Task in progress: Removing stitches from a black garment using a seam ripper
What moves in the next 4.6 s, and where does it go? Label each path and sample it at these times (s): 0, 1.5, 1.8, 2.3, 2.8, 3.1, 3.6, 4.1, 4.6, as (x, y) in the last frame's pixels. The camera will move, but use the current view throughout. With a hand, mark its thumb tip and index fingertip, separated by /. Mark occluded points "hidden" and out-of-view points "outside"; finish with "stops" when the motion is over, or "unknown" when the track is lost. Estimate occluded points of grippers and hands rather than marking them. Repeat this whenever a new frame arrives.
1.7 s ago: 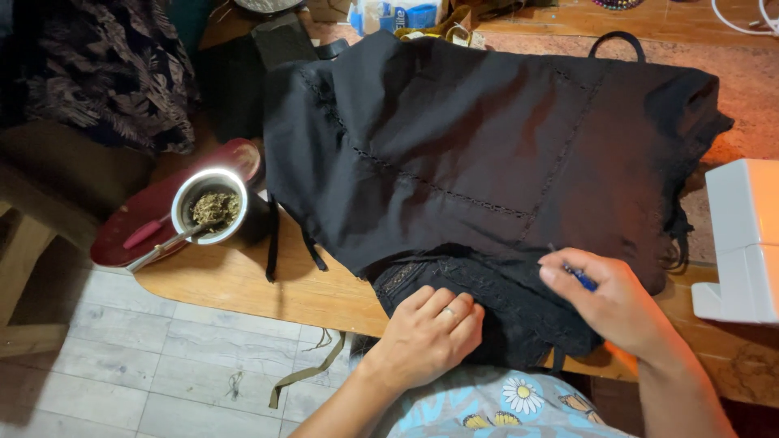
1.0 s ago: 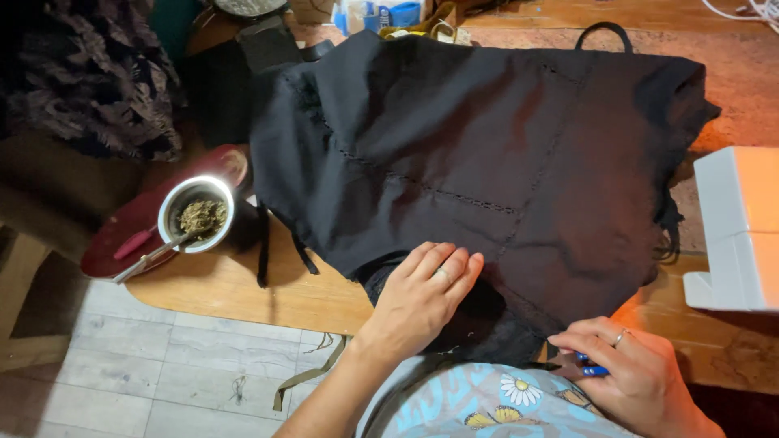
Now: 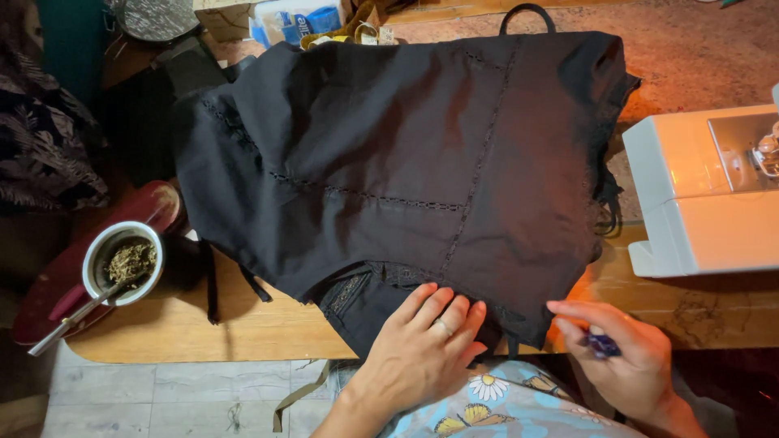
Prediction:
blue thread snips: (599, 343) (596, 324) (590, 325) (567, 319) (581, 271) (522, 286) (486, 278) (481, 288) (486, 280)
left hand: (486, 343)/(481, 305) (523, 379)/(516, 355) (505, 375)/(521, 349) (510, 398)/(522, 354) (496, 389)/(521, 351) (500, 380)/(520, 356) (440, 308)/(443, 298) (421, 306)/(426, 294) (436, 329)/(425, 301)
right hand: (562, 331)/(559, 305) (562, 303)/(561, 286) (539, 317)/(559, 286) (548, 299)/(507, 311) (572, 246)/(533, 234) (494, 275)/(468, 279) (470, 274)/(460, 265) (453, 289)/(453, 277) (460, 272)/(450, 272)

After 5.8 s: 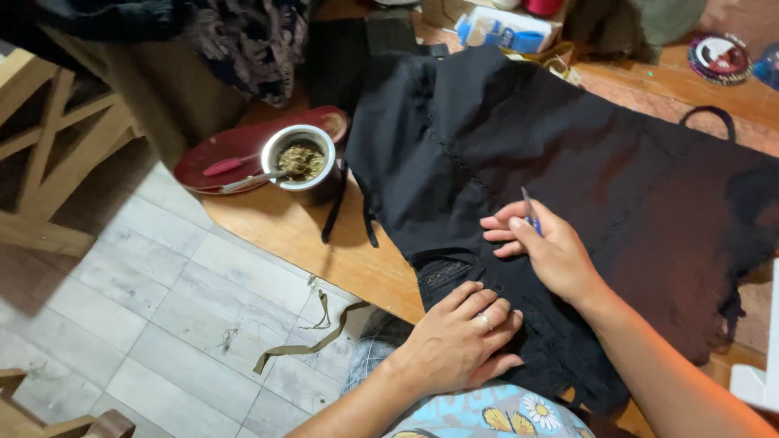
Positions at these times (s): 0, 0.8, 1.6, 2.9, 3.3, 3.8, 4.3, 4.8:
blue thread snips: (531, 214) (528, 223) (511, 256) (536, 223) (537, 221) (542, 217) (535, 224) (531, 226)
left hand: (524, 359)/(520, 314) (515, 352)/(511, 320) (458, 263)/(461, 252) (471, 242)/(478, 232) stops
right hand: (511, 218)/(501, 220) (510, 221)/(498, 223) (484, 306)/(503, 265) (505, 235)/(500, 220) (504, 236)/(501, 220) (499, 236)/(504, 218) (493, 246)/(497, 221) (491, 250)/(492, 233)

